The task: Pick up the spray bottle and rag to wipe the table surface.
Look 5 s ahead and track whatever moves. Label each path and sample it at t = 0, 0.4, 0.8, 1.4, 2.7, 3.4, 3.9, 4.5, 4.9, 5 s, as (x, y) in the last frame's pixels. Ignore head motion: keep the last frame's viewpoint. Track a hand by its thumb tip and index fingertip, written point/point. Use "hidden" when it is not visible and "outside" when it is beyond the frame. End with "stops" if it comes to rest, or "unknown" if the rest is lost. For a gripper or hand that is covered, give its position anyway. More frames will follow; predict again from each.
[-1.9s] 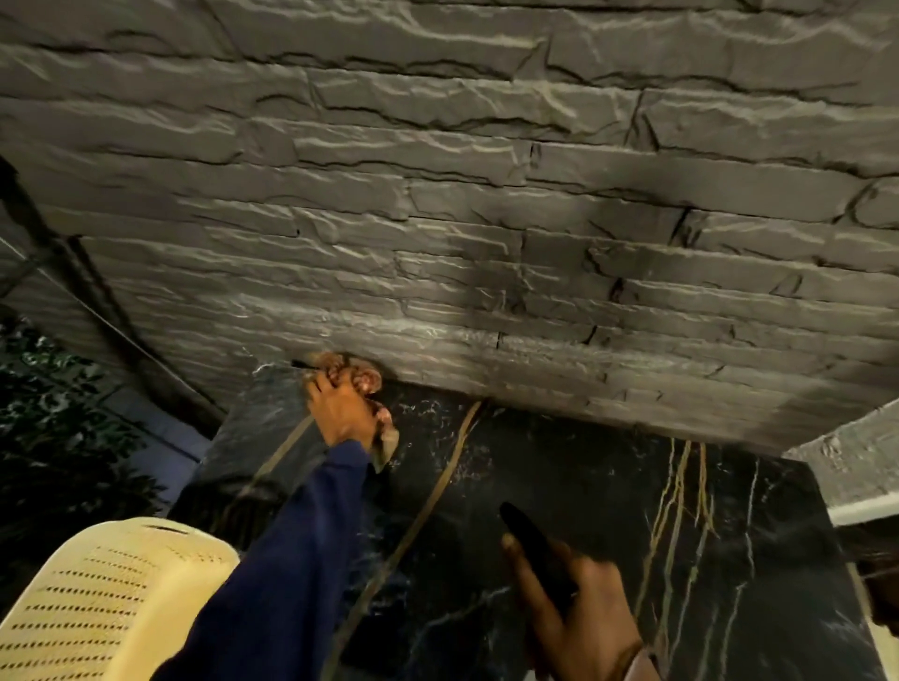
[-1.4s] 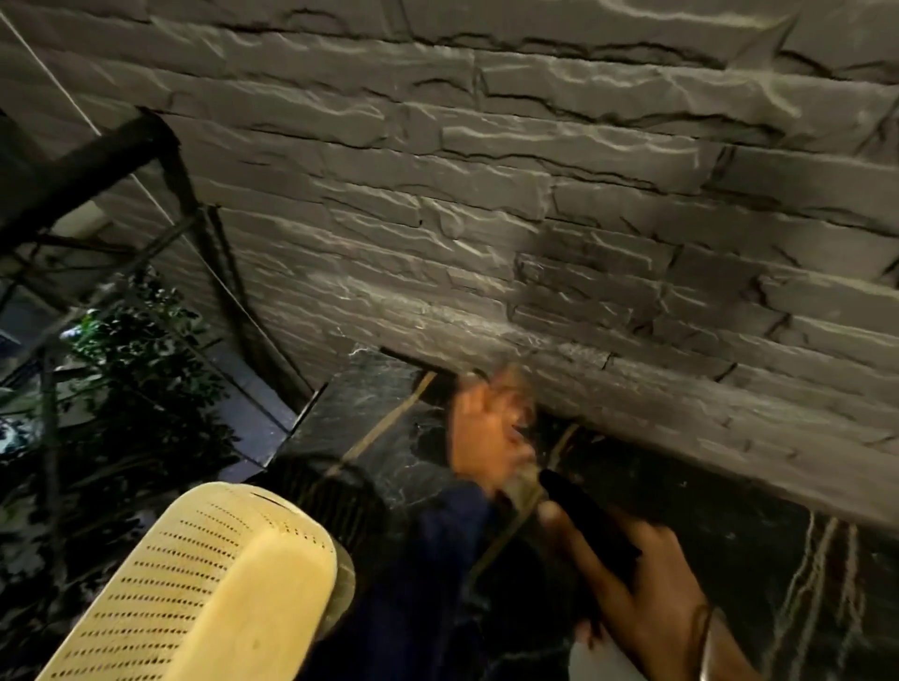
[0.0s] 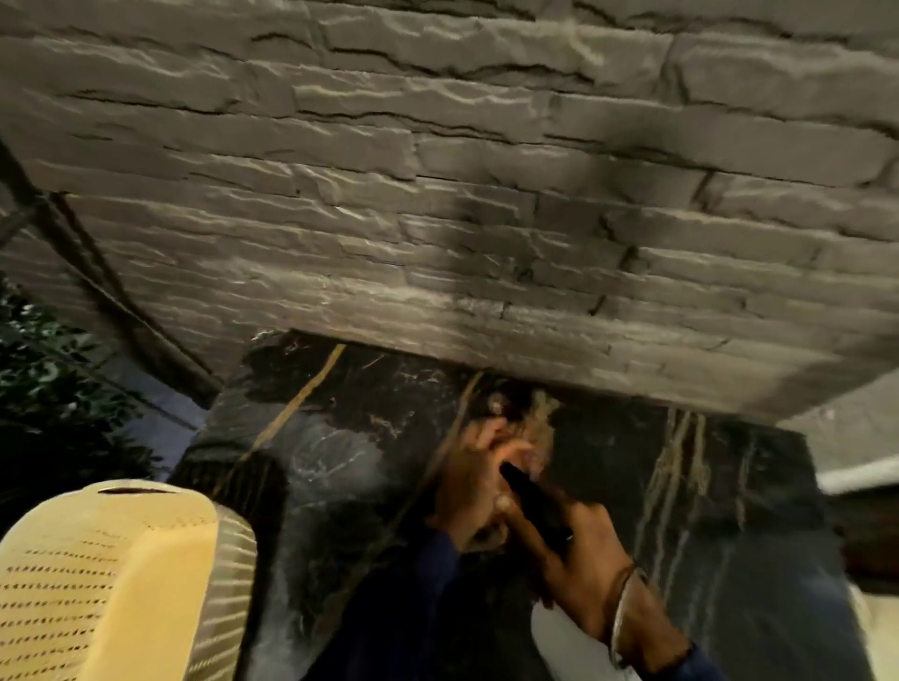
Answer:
reddish checked rag: (520, 435) (411, 433) (435, 441) (436, 429) (436, 429) (436, 429) (436, 429) (436, 429) (434, 434) (431, 438)
white spray bottle with black nozzle: (559, 590) (575, 570) (515, 444) (530, 443) (530, 443) (530, 443) (530, 443) (530, 443) (512, 442) (510, 445)
cream plastic basket: (126, 590) (126, 590) (126, 590) (79, 669) (443, 603) outside outside (783, 648) stops
left hand: (516, 451)/(523, 430) (414, 457)/(415, 425) (426, 451)/(436, 414) (220, 510)/(223, 482) (298, 656)/(312, 671) (849, 592)/(862, 587) outside (408, 540)/(409, 491) (445, 472)/(438, 403) (440, 470)/(438, 409)
right hand: (498, 506)/(488, 473) (580, 523)/(580, 491) (504, 407)/(526, 394) (319, 536)/(354, 517) outside/(644, 671) outside outside (510, 487)/(577, 404) (484, 412)/(522, 367) (490, 415)/(522, 382)

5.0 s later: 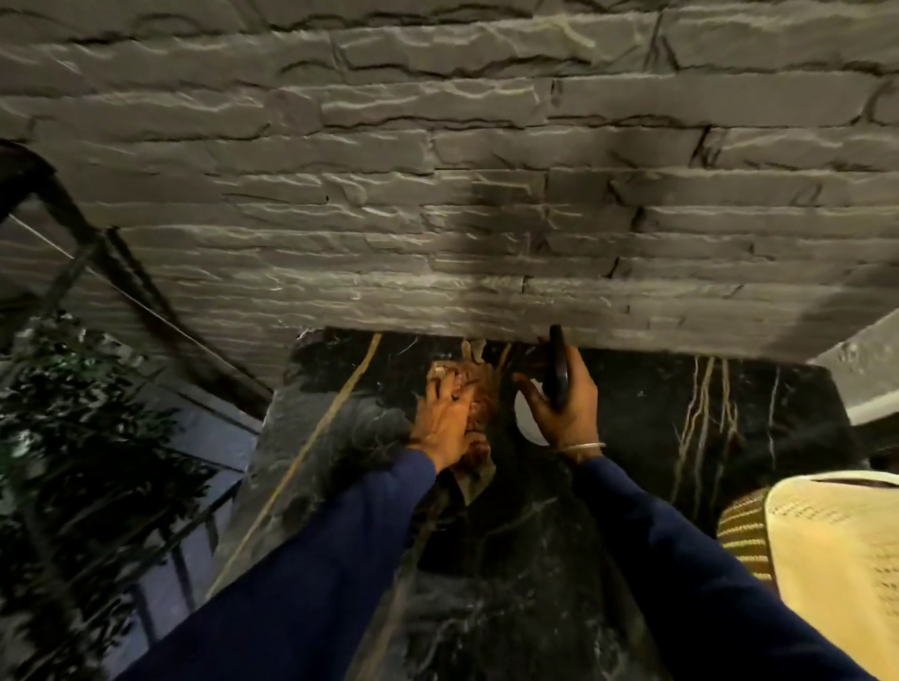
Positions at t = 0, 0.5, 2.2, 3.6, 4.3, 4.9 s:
reddish checked rag: (469, 407) (363, 446) (317, 402) (339, 529) (405, 547) (334, 575)
white spray bottle with black nozzle: (542, 403) (499, 517) (374, 476) outside outside outside
left hand: (481, 434)/(472, 380) (359, 454)/(335, 416) (324, 412)/(322, 382) (344, 559)/(332, 508) (411, 559)/(419, 522) (337, 615)/(339, 564)
right hand: (522, 376)/(548, 343) (420, 465)/(405, 428) (278, 403)/(281, 404) outside/(449, 614) outside/(426, 667) outside

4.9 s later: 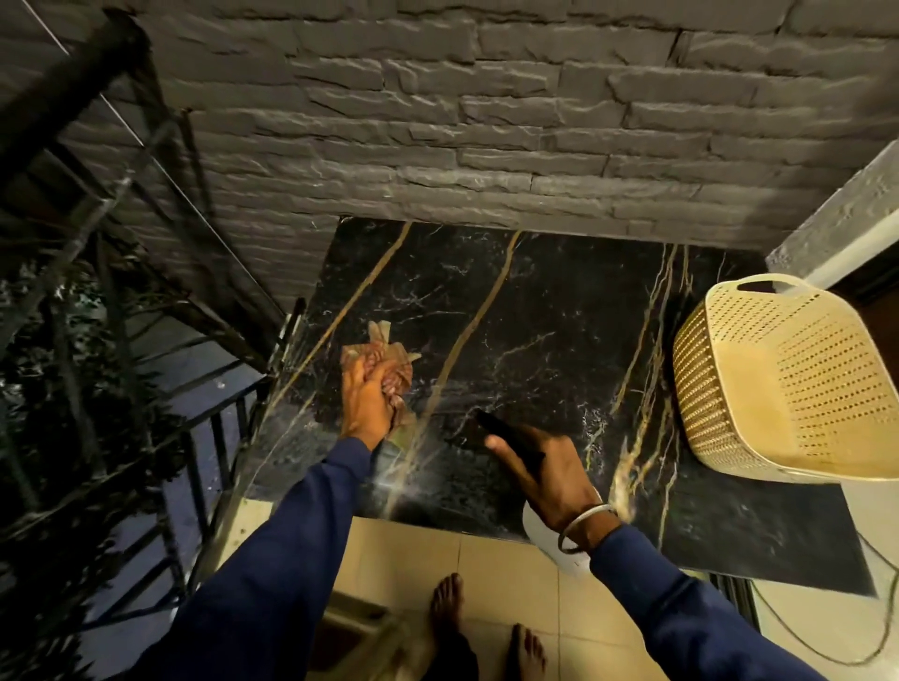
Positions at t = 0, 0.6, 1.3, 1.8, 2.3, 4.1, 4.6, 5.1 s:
reddish checked rag: (385, 374) (462, 415) (380, 412) (274, 441) (352, 463) (272, 455) (347, 306) (324, 336)
white spray bottle with black nozzle: (549, 513) (599, 538) (516, 489) (472, 488) (559, 502) (429, 470) (448, 346) (468, 303)
left hand: (388, 400)/(390, 363) (463, 437)/(471, 401) (380, 434)/(378, 393) (270, 462)/(253, 427) (368, 496)/(349, 444) (295, 469)/(264, 447) (352, 328)/(350, 294) (337, 329)/(316, 331)
right hand: (489, 440)/(481, 409) (549, 474)/(538, 464) (442, 440)/(422, 419) (392, 466)/(372, 440) (465, 478)/(441, 459) (372, 451)/(347, 420) (419, 357)/(425, 304) (428, 282)/(426, 270)

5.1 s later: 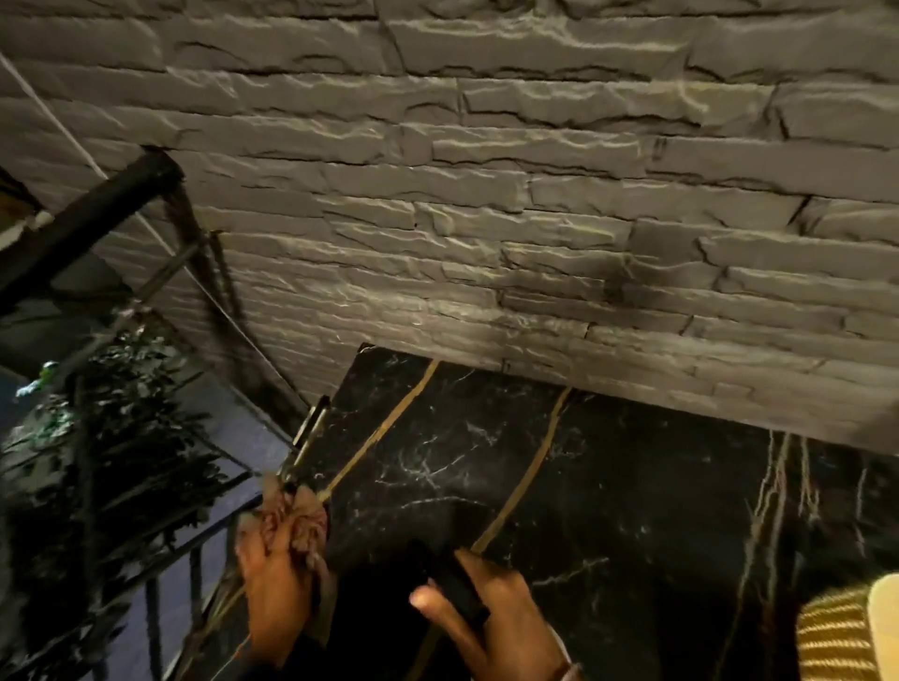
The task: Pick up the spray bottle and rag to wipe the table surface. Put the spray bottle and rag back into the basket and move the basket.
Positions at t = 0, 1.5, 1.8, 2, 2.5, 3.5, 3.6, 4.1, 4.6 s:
reddish checked rag: (298, 534) (411, 446) (513, 573) (454, 491) (395, 536) outside outside outside (354, 624)
white spray bottle with black nozzle: (471, 611) (552, 653) (567, 617) (554, 585) (519, 575) outside outside outside (365, 527)
cream plastic basket: (853, 635) (853, 635) (853, 635) (853, 635) (853, 635) (853, 635) (853, 635) (853, 635) outside
left hand: (312, 532)/(294, 516) (412, 466)/(416, 438) (512, 594)/(527, 545) (431, 531)/(447, 491) (401, 605)/(398, 548) outside outside outside outside
right hand: (409, 581)/(420, 517) (488, 546)/(487, 531) (524, 539)/(525, 520) (502, 527)/(508, 513) (494, 522)/(520, 498) outside outside outside outside

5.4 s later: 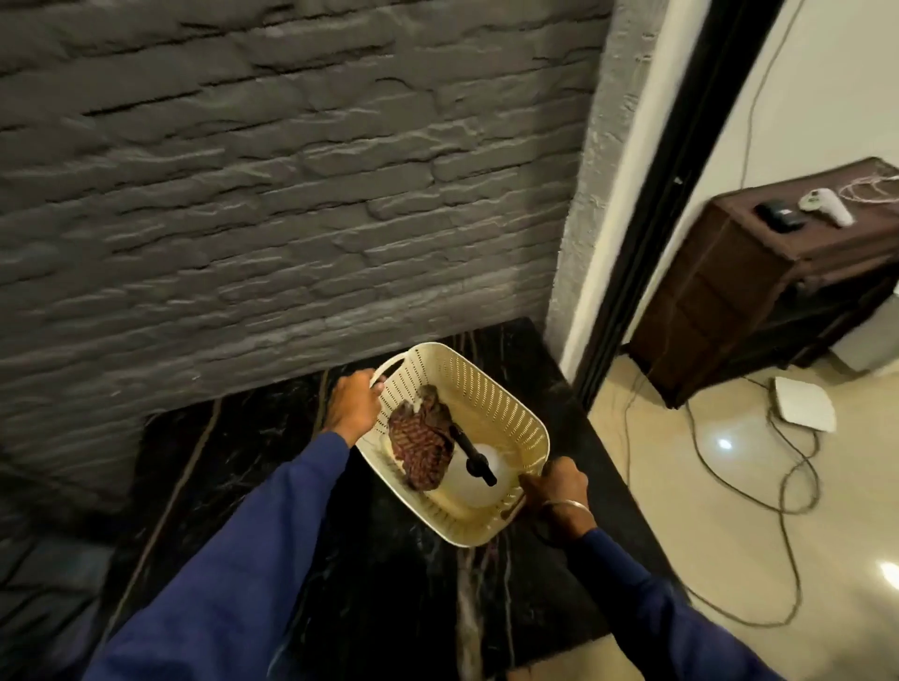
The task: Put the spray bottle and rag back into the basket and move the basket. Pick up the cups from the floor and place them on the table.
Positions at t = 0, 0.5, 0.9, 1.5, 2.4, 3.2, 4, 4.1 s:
cream plastic basket: (452, 444) (218, 528) (164, 574) (156, 585) (159, 553) stops
left hand: (380, 384)/(381, 388) (104, 634)/(103, 638) outside outside outside outside outside outside
right hand: (518, 471)/(532, 481) (250, 440)/(268, 435) (139, 482)/(145, 475) (106, 505)/(100, 491) outside outside outside outside

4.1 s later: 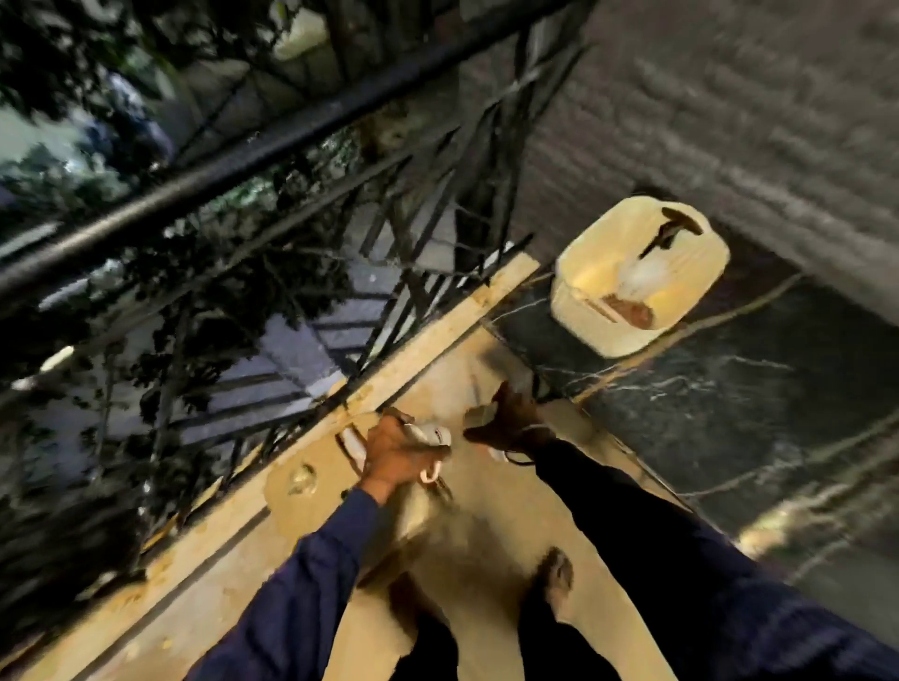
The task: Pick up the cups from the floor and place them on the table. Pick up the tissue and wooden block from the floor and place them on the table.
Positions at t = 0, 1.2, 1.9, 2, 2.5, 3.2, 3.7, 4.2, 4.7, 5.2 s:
white cup: (430, 444) (860, 361) (869, 305) (862, 306) (829, 308) (830, 310) (841, 307) stops
white cup: (483, 424) outside outside outside outside outside outside hidden hidden hidden
left hand: (457, 450)/(420, 436) outside/(888, 349) outside outside (894, 320)/(866, 290) outside/(864, 284) (818, 319)/(829, 284) (444, 391)/(432, 344) (298, 499)/(258, 471) (316, 482)/(296, 470)
right hand: (461, 434)/(505, 391) outside outside outside outside (894, 323)/outside (839, 329)/(861, 323) (491, 357)/(501, 325) (331, 458)/(349, 421) (339, 457)/(351, 422)

